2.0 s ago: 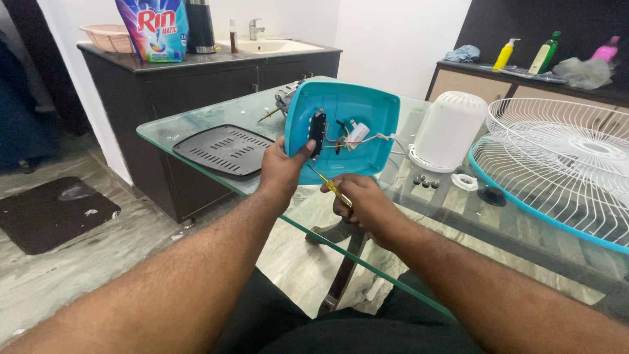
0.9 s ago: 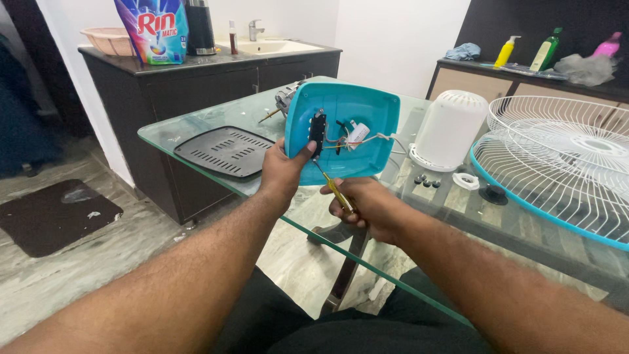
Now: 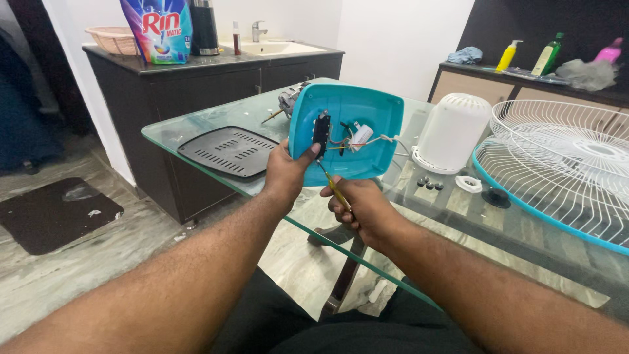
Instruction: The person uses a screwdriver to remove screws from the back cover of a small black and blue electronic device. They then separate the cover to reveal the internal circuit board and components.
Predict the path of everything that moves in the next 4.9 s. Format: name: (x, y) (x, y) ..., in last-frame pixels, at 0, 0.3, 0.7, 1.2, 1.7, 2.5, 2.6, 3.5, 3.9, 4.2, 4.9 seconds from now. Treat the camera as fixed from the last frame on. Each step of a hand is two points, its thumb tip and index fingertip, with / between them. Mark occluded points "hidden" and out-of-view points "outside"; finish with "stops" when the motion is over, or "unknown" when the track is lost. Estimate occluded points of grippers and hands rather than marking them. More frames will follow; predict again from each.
right hand: (337, 176)/(328, 194) (331, 182)/(326, 197) (334, 188)/(328, 195) (328, 186)/(335, 190) (339, 186)/(329, 191) (346, 183)/(331, 189) (345, 182)/(331, 189) (343, 182)/(331, 186) (340, 184)/(339, 173) (335, 184)/(333, 171) (349, 183)/(336, 178)

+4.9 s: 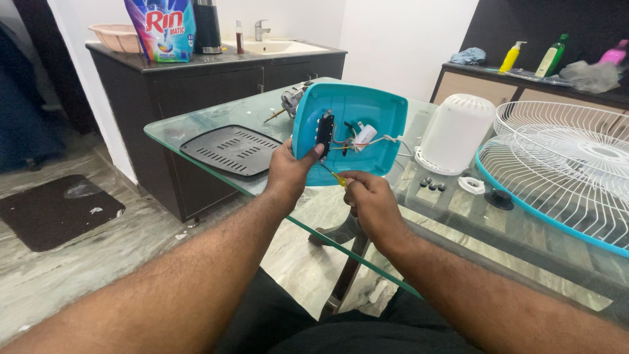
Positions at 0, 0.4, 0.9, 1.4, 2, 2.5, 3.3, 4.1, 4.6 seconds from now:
left hand: (323, 147)/(317, 145) (323, 146)/(317, 145) (323, 147)/(317, 146) (324, 150)/(317, 146) (326, 156)/(315, 145) (327, 159)/(316, 145) (328, 156)/(319, 141) (322, 145)/(319, 142) (323, 146)/(319, 141)
right hand: (351, 182)/(337, 177) (352, 180)/(338, 178) (352, 176)/(338, 174) (340, 186)/(336, 172) (347, 181)/(329, 183) (342, 184)/(341, 170) (344, 175)/(329, 181) (338, 185)/(335, 175) (342, 178)/(328, 179)

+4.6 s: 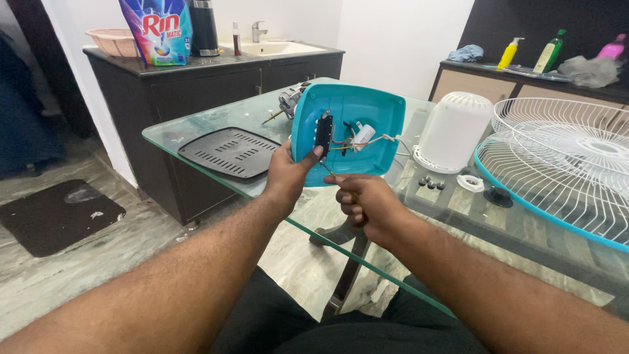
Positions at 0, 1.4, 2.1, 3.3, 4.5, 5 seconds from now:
right hand: (341, 179)/(326, 181) (340, 179)/(342, 173) (339, 170)/(326, 181) (340, 175)/(326, 182) (341, 179)/(332, 182) (335, 178)/(335, 181)

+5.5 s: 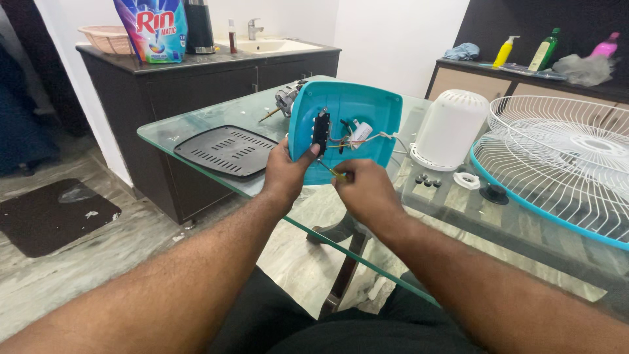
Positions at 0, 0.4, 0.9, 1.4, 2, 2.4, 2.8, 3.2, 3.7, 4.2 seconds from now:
left hand: (319, 147)/(315, 141) (320, 147)/(317, 141) (319, 147)/(314, 143) (319, 147)/(315, 142) (318, 146)/(314, 141) (318, 147)/(314, 142) (319, 148)/(314, 143) (322, 148)/(317, 145) (318, 147)/(315, 150) (305, 151)/(321, 165)
right hand: (334, 179)/(336, 171) (334, 180)/(332, 185) (330, 183)/(337, 183) (343, 169)/(329, 174) (342, 184)/(335, 180) (345, 189)/(333, 182) (340, 181)/(331, 186) (342, 175)/(328, 184) (347, 169)/(330, 178) (348, 170)/(329, 181)

